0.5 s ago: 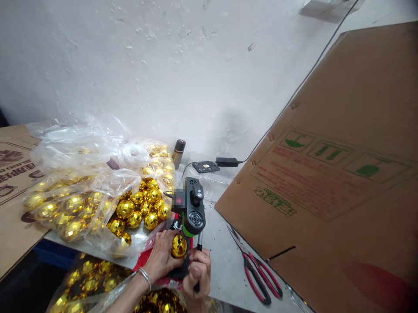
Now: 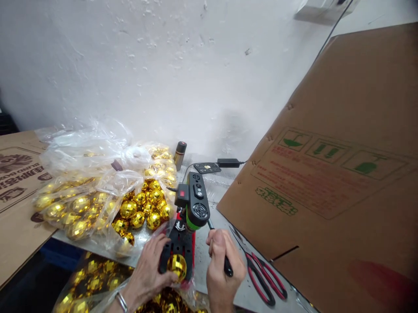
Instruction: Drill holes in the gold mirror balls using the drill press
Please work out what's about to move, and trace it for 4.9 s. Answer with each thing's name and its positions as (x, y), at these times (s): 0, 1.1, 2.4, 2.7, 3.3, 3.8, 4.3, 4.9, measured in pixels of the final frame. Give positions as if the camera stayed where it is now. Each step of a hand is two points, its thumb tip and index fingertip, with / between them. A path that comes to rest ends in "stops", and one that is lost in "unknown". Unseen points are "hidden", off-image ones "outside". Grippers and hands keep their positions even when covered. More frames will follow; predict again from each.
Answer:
drill press lever with black grip: (223, 257) (226, 259) (214, 277) (213, 276) (212, 276) (213, 275) (213, 274) (202, 271)
gold mirror ball: hidden (171, 241) (183, 243) stops
left hand: (176, 266)/(169, 237) (175, 239)/(169, 233) (183, 255)/(181, 241) (183, 256)/(181, 242) (182, 255)/(181, 240) (183, 255)/(182, 238) stops
right hand: (216, 234)/(208, 252) (216, 233)/(212, 254) (211, 260)/(200, 271) (213, 260)/(199, 270) (213, 261)/(198, 271) (212, 261)/(198, 270) (213, 260)/(199, 270) (205, 262)/(194, 270)

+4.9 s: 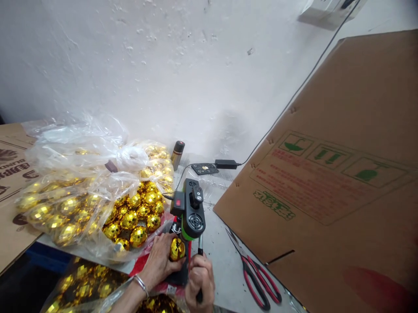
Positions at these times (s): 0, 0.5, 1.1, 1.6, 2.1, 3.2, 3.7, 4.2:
drill press lever with black grip: (200, 280) (220, 276) (222, 276) (223, 275) (221, 278) (212, 284) stops
gold mirror ball: (177, 250) (168, 296) hidden hidden hidden hidden hidden hidden
gold mirror ball: hidden hidden (159, 237) (176, 245) (181, 248) stops
left hand: (180, 258)/(179, 239) (152, 250)/(151, 233) (156, 238)/(155, 223) (173, 256)/(172, 237) (178, 259)/(178, 243) stops
right hand: (203, 271)/(191, 278) (213, 252)/(203, 271) (214, 250)/(205, 269) (215, 250)/(205, 267) (214, 255)/(204, 272) (211, 269)/(196, 283) (208, 268)/(195, 278) (207, 272)/(193, 280)

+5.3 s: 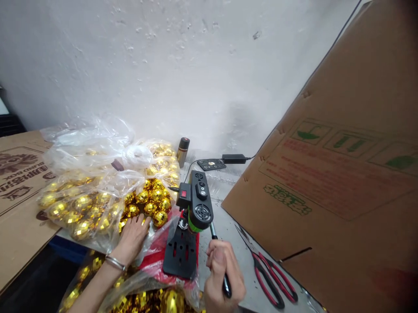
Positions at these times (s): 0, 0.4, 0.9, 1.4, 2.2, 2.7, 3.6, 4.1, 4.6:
drill press lever with black grip: (223, 273) (231, 264) (228, 269) (227, 270) (218, 279) (218, 278) (217, 278) (216, 280) (219, 277)
gold mirror ball: (159, 233) (166, 236) (179, 243) (178, 247) (184, 244) stops
left hand: (136, 231)/(149, 219) (168, 233)/(165, 224) (181, 251)/(176, 232) (181, 254)/(175, 237) (186, 254)/(184, 236) stops
right hand: (215, 248)/(207, 269) (221, 238)/(213, 261) (219, 244)/(208, 258) (220, 245)/(208, 262) (214, 258)/(203, 273) (216, 262)/(203, 276) (217, 266)/(202, 277) (211, 267)/(198, 274) (216, 256)/(203, 272)

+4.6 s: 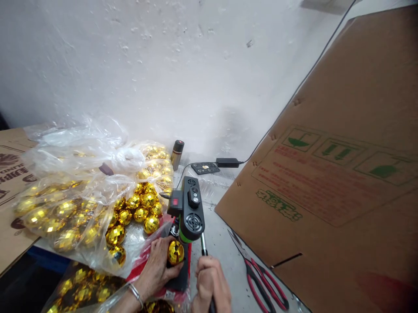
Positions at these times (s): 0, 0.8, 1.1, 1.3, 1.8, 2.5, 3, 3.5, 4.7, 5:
drill press lever with black grip: (210, 290) (213, 286) (220, 280) (223, 275) (221, 280) (209, 291) (208, 290) (208, 292) (223, 275) (214, 285)
gold mirror ball: (152, 224) (158, 223) (155, 239) (163, 249) (175, 254) (175, 253) (176, 253) (175, 253) (170, 267) outside
left hand: (178, 262)/(177, 242) (158, 227)/(158, 214) (158, 235)/(155, 224) (167, 250)/(162, 235) (177, 261)/(176, 244) (178, 263)/(176, 247) (177, 263)/(177, 247) (178, 263)/(178, 245) (177, 281)/(175, 248) (120, 256)/(129, 243)
right hand: (207, 267)/(194, 285) (208, 261)/(197, 283) (213, 251)/(203, 272) (213, 245)/(206, 270) (213, 251)/(203, 270) (208, 272)/(192, 287) (209, 272)/(193, 288) (207, 276)/(192, 289) (212, 246)/(205, 273) (205, 259)/(196, 278)

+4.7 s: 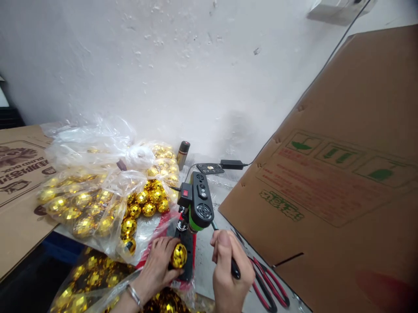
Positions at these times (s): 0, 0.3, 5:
drill press lever with black grip: (230, 259) (221, 269) (224, 271)
gold mirror ball: (178, 256) (162, 289) hidden
left hand: (181, 273)/(181, 243) (130, 245)/(137, 234) (178, 257)/(181, 238)
right hand: (220, 235)/(214, 258) (213, 247)/(205, 263) (226, 275)/(232, 257)

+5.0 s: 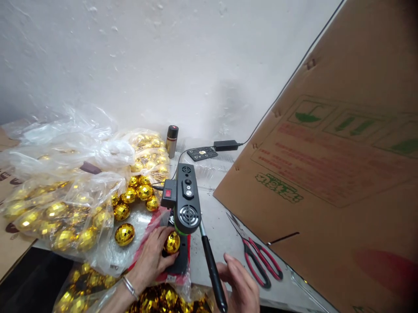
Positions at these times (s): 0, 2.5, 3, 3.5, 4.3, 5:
drill press lever with black grip: (214, 273) hidden (197, 278) (218, 276) (219, 274) (217, 280)
gold mirror ball: (172, 243) (176, 241) (177, 240) (174, 257) hidden hidden
gold mirror ball: (125, 234) (125, 234) (125, 234) (125, 234) (158, 241) (171, 242)
left hand: (173, 251)/(175, 231) (178, 251)/(178, 231) (179, 251)/(178, 230) (177, 274)/(171, 242) (161, 237)/(162, 228) (174, 249)/(176, 228)

